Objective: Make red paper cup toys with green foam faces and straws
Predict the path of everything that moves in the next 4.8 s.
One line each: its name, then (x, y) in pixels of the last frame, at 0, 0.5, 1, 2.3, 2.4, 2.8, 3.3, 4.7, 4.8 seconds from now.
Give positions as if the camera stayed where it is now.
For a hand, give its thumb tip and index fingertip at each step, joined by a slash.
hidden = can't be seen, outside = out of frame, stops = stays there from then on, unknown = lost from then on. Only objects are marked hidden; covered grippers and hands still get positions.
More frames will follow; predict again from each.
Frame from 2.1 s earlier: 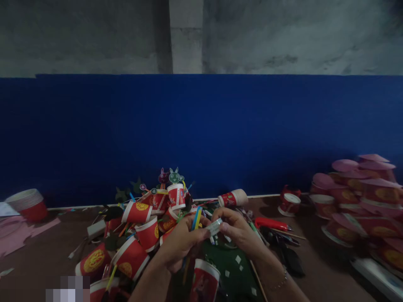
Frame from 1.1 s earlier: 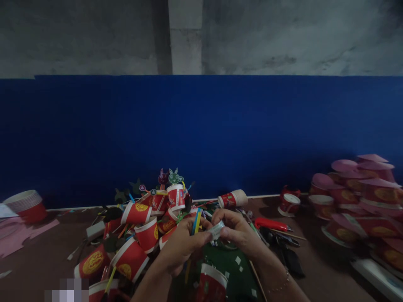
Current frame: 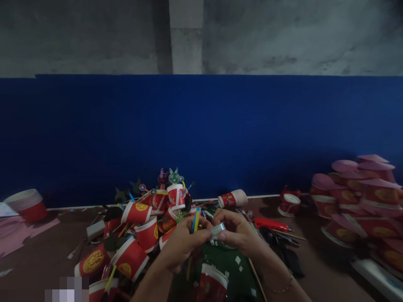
clear tape roll: (218, 231) (215, 222) (215, 222) (215, 224) (214, 224) (216, 224) (228, 218) (228, 215) (225, 218)
bunch of yellow and blue straws: (195, 229) (188, 225) (191, 222) (191, 221) (191, 220) (193, 222) (202, 221) stops
left hand: (213, 232)/(209, 232) (209, 218)/(200, 222) (208, 219)/(204, 219) (207, 217)/(203, 220) (205, 217)/(203, 218) (206, 221)/(205, 225) (211, 217)/(213, 225) stops
right hand: (218, 236)/(218, 230) (207, 229)/(218, 225) (206, 232)/(216, 226) (209, 230)/(219, 228) (212, 231)/(213, 220) (215, 230)/(206, 213) (220, 209)/(217, 209) (222, 213)/(219, 207) (221, 214)/(216, 214)

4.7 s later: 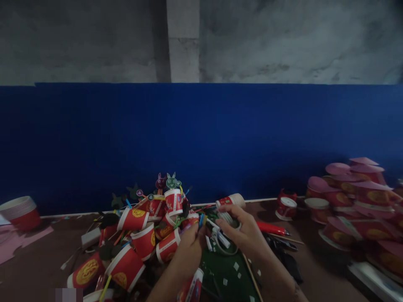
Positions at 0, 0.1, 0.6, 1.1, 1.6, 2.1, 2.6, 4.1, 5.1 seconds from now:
clear tape roll: (225, 220) (222, 223) hidden hidden hidden hidden hidden hidden (217, 232)
bunch of yellow and blue straws: (201, 225) (201, 225) (203, 226) (203, 225) (205, 227) (205, 226) (205, 225) (205, 225) (202, 234)
left hand: (210, 222)/(212, 233) (208, 223)/(210, 232) (201, 235)/(208, 235) (199, 240)/(207, 234) (201, 235)/(210, 235) (205, 232)/(210, 236) unknown
right hand: (219, 218)/(216, 211) (217, 218)/(212, 219) (209, 224)/(209, 235) (208, 224)/(209, 235) (210, 225)/(210, 236) (213, 227)/(213, 232) (212, 227)/(211, 233) (212, 226)/(207, 226) (213, 238)/(206, 222)

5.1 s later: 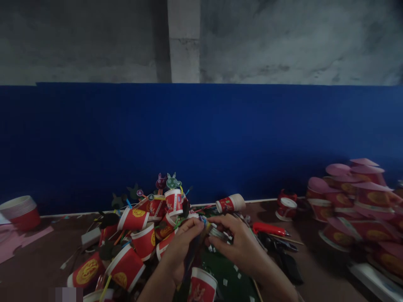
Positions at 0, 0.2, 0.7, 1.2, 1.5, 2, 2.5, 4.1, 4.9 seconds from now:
bunch of yellow and blue straws: (203, 234) (204, 238) (203, 242) hidden hidden hidden (203, 224) stops
left hand: (205, 223)/(201, 228) (206, 227)/(201, 232) (207, 227)/(202, 233) (201, 243)/(209, 212) (198, 235)/(204, 216) (201, 236)/(204, 225) (200, 229)/(202, 226) (198, 221)/(201, 232) (203, 220)/(204, 219)
right hand: (214, 238)/(206, 222) (214, 242)/(204, 221) (210, 230)/(207, 231) (211, 221)/(212, 228) (212, 233)/(208, 213) (213, 239)/(206, 220) (211, 233)/(206, 221) (218, 236)/(209, 221) (218, 236)/(210, 221)

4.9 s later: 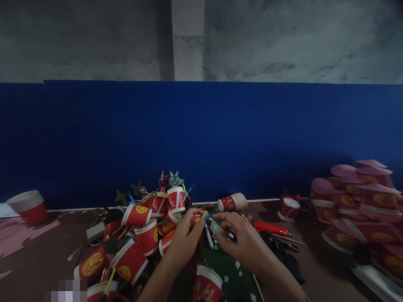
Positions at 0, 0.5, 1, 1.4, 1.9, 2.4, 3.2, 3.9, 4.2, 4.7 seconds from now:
clear tape roll: (217, 227) (214, 230) (218, 233) (211, 231) (208, 227) (212, 220) (211, 218) (204, 227) (208, 225) (209, 231)
bunch of yellow and blue straws: (204, 218) (203, 219) (212, 231) (217, 247) (213, 243) hidden hidden (199, 224) (200, 220) (202, 219)
left hand: (206, 218)/(206, 217) (203, 215)/(204, 223) (214, 231)/(208, 232) (221, 249)/(206, 234) (218, 247)/(203, 233) (215, 245)/(205, 230) (216, 241)/(206, 228) (202, 225)/(206, 227) (205, 222)/(209, 223) (201, 217)/(203, 224)
right hand: (220, 234)/(212, 219) (218, 237)/(209, 221) (225, 242)/(206, 220) (221, 242)/(204, 222) (211, 231)/(203, 216) (214, 216)/(214, 208) (214, 217)/(214, 207) (206, 229)/(206, 216) (209, 231)/(209, 222) (211, 232)/(207, 223)

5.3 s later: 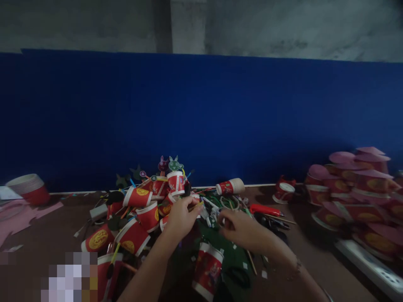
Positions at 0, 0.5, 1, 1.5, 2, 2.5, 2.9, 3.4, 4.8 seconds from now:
clear tape roll: (205, 214) (212, 229) (210, 233) (212, 236) (215, 235) hidden hidden hidden hidden
bunch of yellow and blue straws: (200, 204) (210, 219) (211, 220) (213, 222) (212, 218) (209, 228) (202, 225) (211, 223) (212, 217)
black-handled scissors: (234, 276) (233, 276) (237, 256) (241, 235) (241, 234) (226, 229) (227, 242) stops
left hand: (203, 205)/(202, 210) (209, 221)/(211, 220) (208, 221)/(211, 221) (209, 222)/(214, 222) (210, 218)/(213, 217) (214, 207)/(209, 206) (210, 210)/(206, 208) (217, 221)/(208, 204) (210, 206)/(208, 205)
right hand: (227, 233)/(220, 229) (250, 290)/(232, 271) unknown

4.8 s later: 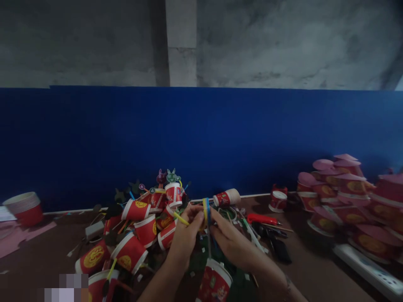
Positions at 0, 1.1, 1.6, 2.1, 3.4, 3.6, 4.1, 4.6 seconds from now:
bunch of yellow and blue straws: (207, 221) (206, 225) (216, 216) (210, 221) (235, 205) (220, 224) (206, 237) (207, 243)
red paper cup: (215, 282) (215, 282) (215, 282) (215, 282) (212, 249) (206, 254) (204, 258) (199, 256)
left hand: (205, 210)/(203, 210) (217, 231)/(210, 233) (208, 220)/(204, 214) (213, 219)/(212, 213) (217, 259)/(206, 231) (212, 263)/(199, 233) (209, 270)/(195, 236) (212, 269)/(198, 236)
right hand: (211, 225)/(198, 208) (206, 220)/(208, 227) (219, 203)/(215, 208) (209, 220)/(206, 224) (236, 205)/(228, 204) (219, 227)/(212, 231) (204, 240)/(200, 247) (206, 249)/(202, 255)

